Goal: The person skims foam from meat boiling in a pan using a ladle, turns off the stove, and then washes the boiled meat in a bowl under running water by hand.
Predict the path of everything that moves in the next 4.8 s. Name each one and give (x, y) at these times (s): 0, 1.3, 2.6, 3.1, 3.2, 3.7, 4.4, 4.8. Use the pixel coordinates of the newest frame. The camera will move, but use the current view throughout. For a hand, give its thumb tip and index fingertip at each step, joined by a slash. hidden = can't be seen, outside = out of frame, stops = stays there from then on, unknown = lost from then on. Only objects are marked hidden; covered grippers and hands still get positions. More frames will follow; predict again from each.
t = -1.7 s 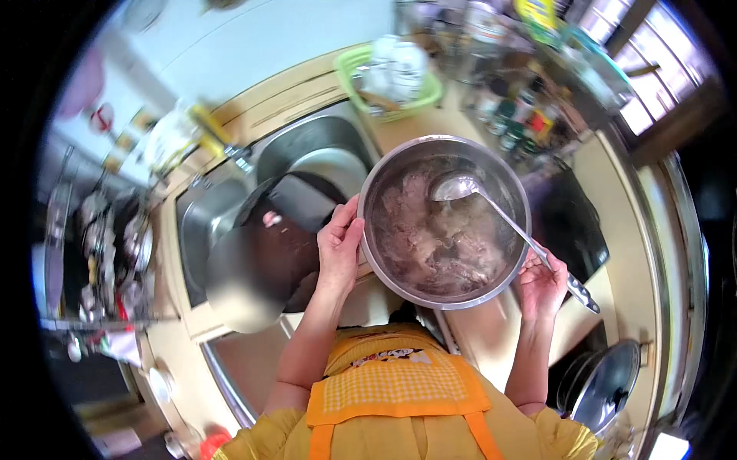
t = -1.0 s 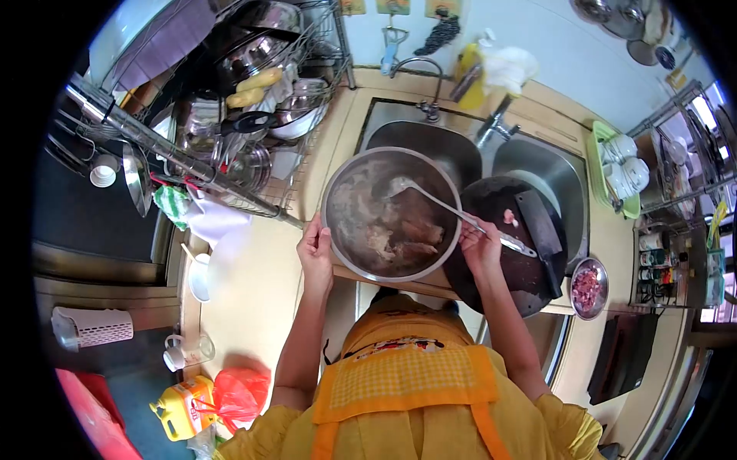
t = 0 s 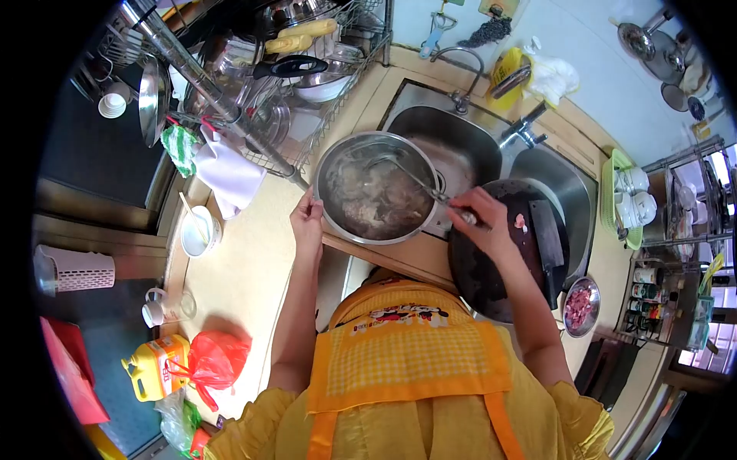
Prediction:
long steel ladle: (424, 186) (431, 202) (431, 202) (431, 202) (431, 202) (431, 202) (441, 201) (433, 200)
thick chrome faucet spout: (510, 82) (510, 82) (510, 82) (510, 81) (514, 83) (524, 101) stops
left hand: (320, 203)/(316, 187) (319, 230)/(303, 209) (489, 102)/(493, 100) (391, 132)/(395, 121) (365, 148)/(370, 135) (301, 211)/(297, 199) (327, 212)/(326, 216) (339, 200)/(334, 204)
right hand: (454, 211)/(457, 201) (497, 190)/(488, 187) (484, 120)/(478, 115) (497, 91)/(496, 80) (500, 89)/(498, 84) (476, 180)/(473, 158) (466, 227)/(455, 220) (460, 240)/(446, 230)

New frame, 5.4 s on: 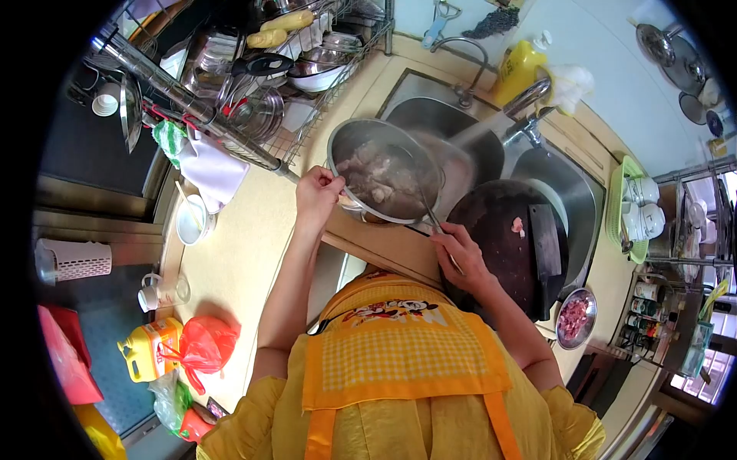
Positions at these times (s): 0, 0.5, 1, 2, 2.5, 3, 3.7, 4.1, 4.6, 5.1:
stainless steel pot: (385, 171) (393, 166) (398, 165) (364, 189) (366, 188) (369, 185) (392, 170) (438, 158) (465, 163) (464, 154)
long steel ladle: (428, 209) (432, 212) (437, 209) (429, 197) (432, 152) (430, 144) (451, 143) (508, 147) (530, 165) (530, 164)
left hand: (341, 178)/(337, 182) (358, 164)/(354, 167) (371, 152)/(365, 156) (304, 210)/(305, 213) (306, 208)/(307, 211) (314, 209)/(313, 212) (334, 180)/(330, 185) (382, 149)/(380, 152) (412, 139)/(410, 144) (416, 122)/(413, 129)
right hand: (441, 249)/(436, 237) (442, 241)/(439, 233) (448, 233)/(444, 228) (477, 215)/(463, 212) (465, 130)/(461, 133) (447, 130)/(446, 133) (460, 135)/(453, 143) (509, 140)/(504, 151) (533, 158)/(531, 166) (535, 158)/(532, 167)

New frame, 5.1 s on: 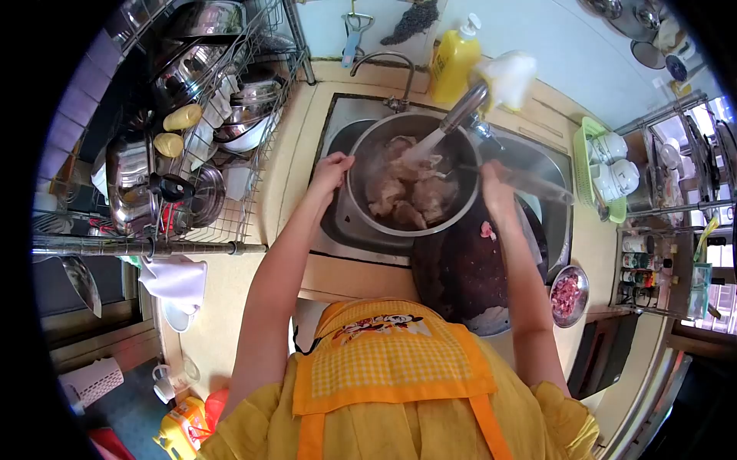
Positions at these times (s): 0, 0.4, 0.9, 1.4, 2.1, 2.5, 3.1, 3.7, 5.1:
stainless steel pot: (413, 175) (397, 175) (393, 172) (381, 180) (397, 220) (395, 225) (400, 198) (433, 180) (374, 168)
long steel ladle: (484, 170) (468, 172) (464, 173) (453, 176) (466, 165) (464, 161) (470, 164) (503, 171) (446, 158)
left hand: (355, 157)/(353, 166) (334, 155)/(336, 161) (329, 153)/(334, 162) (316, 171)/(316, 180) (333, 219)/(332, 222) (334, 226)/(332, 231) (336, 202)/(337, 207) (372, 176)/(373, 182) (319, 170)/(305, 180)
right hand: (487, 166)/(486, 173) (469, 166)/(464, 171) (463, 168)/(459, 172) (449, 173)/(446, 179) (453, 168)/(457, 178) (447, 167)/(454, 179) (459, 161)/(465, 173) (493, 164)/(499, 171) (439, 153)/(439, 164)

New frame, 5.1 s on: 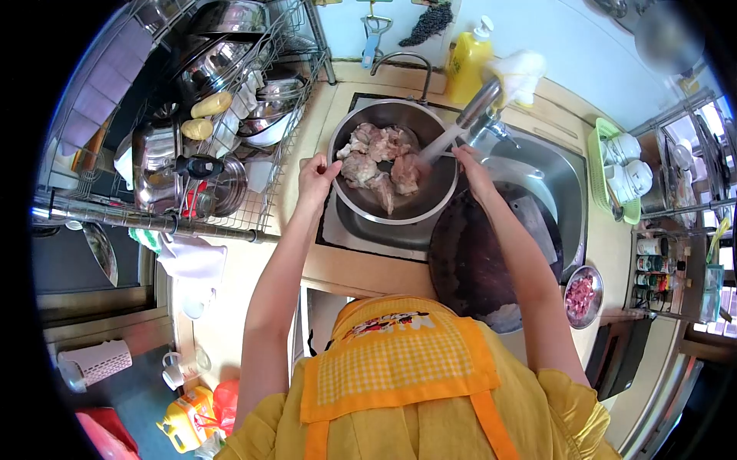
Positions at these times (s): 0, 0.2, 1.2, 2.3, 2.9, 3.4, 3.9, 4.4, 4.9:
stainless steel pot: (394, 162) (388, 164) (409, 172) (394, 167) (421, 172) (437, 183) (433, 187) (399, 169) (361, 171)
long steel ladle: (463, 154) (459, 148) (472, 141) (467, 148) (493, 152) (495, 134) (497, 149) (468, 156) (424, 151)
left hand: (340, 164)/(326, 173) (337, 172)/(323, 184) (354, 188)/(347, 198) (340, 172)/(336, 182) (360, 173)/(364, 178) (379, 199)/(381, 202) (369, 192)/(369, 197) (345, 185)/(336, 189) (309, 189)/(305, 193)
right hand: (456, 149)/(456, 160) (449, 142)/(447, 150) (461, 137)/(460, 143) (455, 146)/(454, 150) (479, 147)/(483, 154) (484, 140)/(488, 135) (487, 148)/(490, 151) (459, 150)/(462, 159) (418, 147)/(417, 153)

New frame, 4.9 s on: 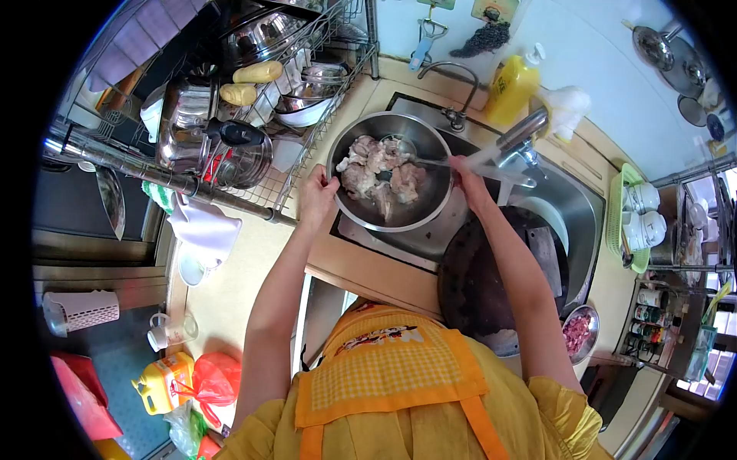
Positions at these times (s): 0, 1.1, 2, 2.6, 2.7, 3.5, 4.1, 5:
stainless steel pot: (390, 171) (385, 168) (387, 168) (388, 168) (388, 168) (446, 183) (447, 184) (364, 220)
long steel ladle: (456, 164) (458, 162) (457, 158) (458, 157) (457, 158) (514, 174) (516, 199) (432, 217)
left hand: (334, 179)/(331, 182) (445, 165)/(448, 165) (434, 172)/(435, 168) (444, 162)/(449, 159) (408, 156)/(414, 148) (390, 197)/(387, 180) (388, 185)/(381, 167) (309, 233)/(304, 214)
right hand: (451, 159)/(449, 165) (453, 157)/(439, 164) (454, 155)/(443, 163) (453, 153)/(441, 160) (452, 154)/(441, 161) (507, 171)/(505, 179) (509, 192)/(509, 199) (426, 217)/(427, 219)

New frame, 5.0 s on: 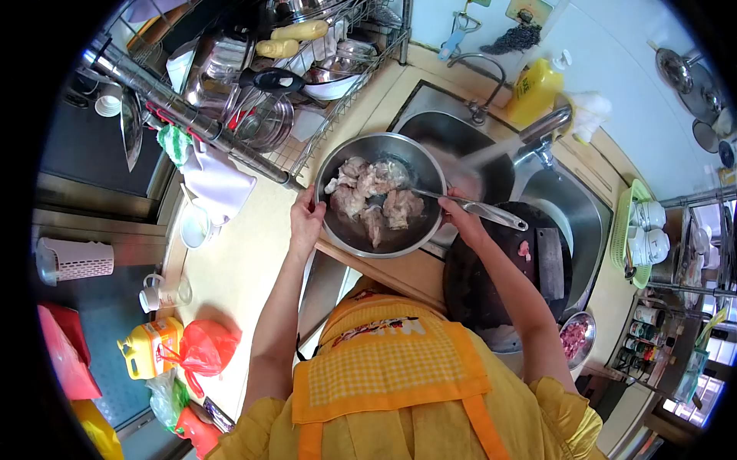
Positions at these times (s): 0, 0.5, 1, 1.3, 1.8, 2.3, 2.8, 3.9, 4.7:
long steel ladle: (449, 199) (436, 224) stops
elongated piece of boiled meat: (373, 225) (373, 225) (373, 225) (373, 225) (361, 228) (362, 229) (378, 250) stops
left hand: (321, 204)/(318, 184) (312, 203)/(308, 182) (313, 203)/(310, 182) (313, 201)/(309, 179) (359, 248)/(347, 252) (363, 246)/(361, 245) (329, 231)/(319, 224) (340, 215)/(340, 202) (323, 220)/(325, 211)
right hand: (443, 199)/(443, 201) (542, 175)/(551, 174) (518, 185)/(516, 174) (437, 223)/(445, 216) (427, 218)/(427, 213) (428, 219)/(428, 216) (428, 219)/(427, 216) (436, 215)/(442, 205) (435, 218)/(442, 209)

